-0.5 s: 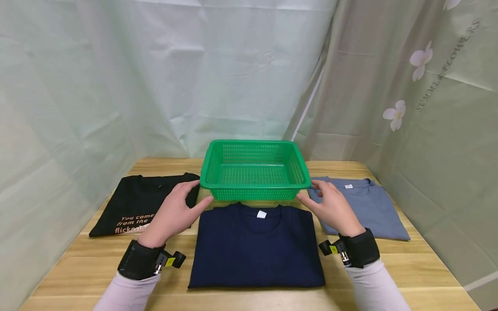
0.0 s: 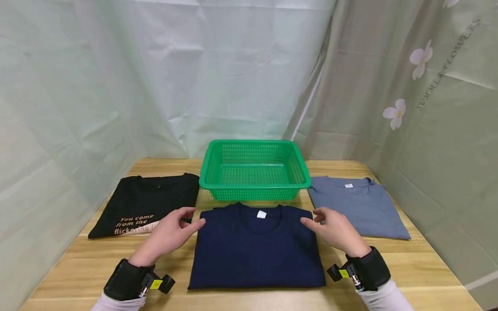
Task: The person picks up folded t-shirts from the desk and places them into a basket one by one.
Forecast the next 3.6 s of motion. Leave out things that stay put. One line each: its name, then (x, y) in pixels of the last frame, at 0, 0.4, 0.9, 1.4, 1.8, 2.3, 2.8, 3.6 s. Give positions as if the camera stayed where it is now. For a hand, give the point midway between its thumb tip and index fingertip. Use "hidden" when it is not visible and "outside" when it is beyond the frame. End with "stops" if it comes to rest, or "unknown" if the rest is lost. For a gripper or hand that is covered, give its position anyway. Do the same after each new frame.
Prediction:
folded navy t-shirt: (257, 245) (257, 245) (256, 246) (256, 246) (257, 245) (259, 240) (260, 235) (258, 215)
left hand: (191, 216) (191, 229) (201, 234) (206, 233) (199, 230) (196, 223) (196, 217) (193, 199)
right hand: (300, 217) (303, 237) (294, 239) (289, 234) (294, 233) (298, 228) (301, 222) (301, 203)

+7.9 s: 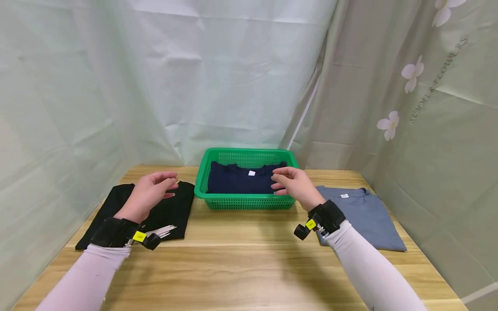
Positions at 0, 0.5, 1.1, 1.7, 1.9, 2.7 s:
left hand: (167, 175) (139, 197) (105, 211) (80, 214) (85, 216) (91, 223)
right hand: (265, 174) (237, 201) (201, 235) (186, 227) (182, 226) (179, 237)

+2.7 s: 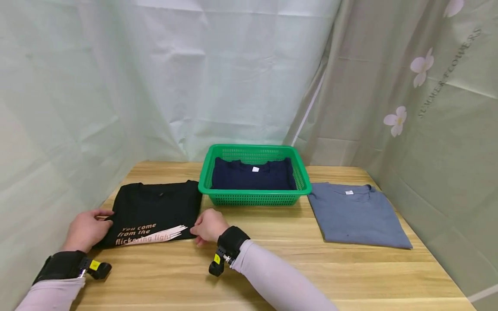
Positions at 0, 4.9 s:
folded black printed t-shirt: (151, 213) (130, 221)
left hand: (99, 218) (68, 203)
right hand: (184, 233) (180, 199)

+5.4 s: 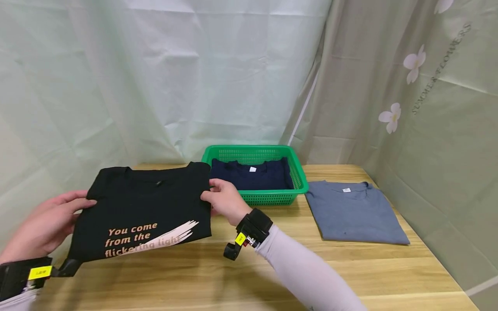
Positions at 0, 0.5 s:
folded black printed t-shirt: (146, 211) (173, 205)
left hand: (84, 198) (118, 191)
right hand: (193, 189) (217, 186)

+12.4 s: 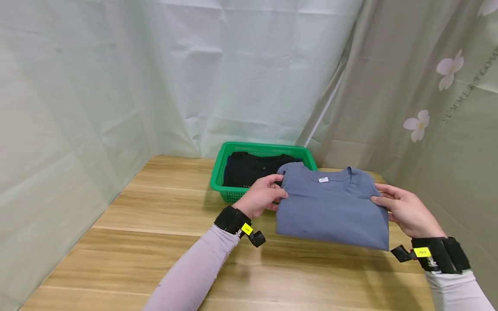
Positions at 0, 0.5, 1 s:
folded gray-blue t-shirt: (331, 206) (305, 203) hidden
left hand: (280, 186) (257, 185) unknown
right hand: (366, 191) (338, 188) unknown

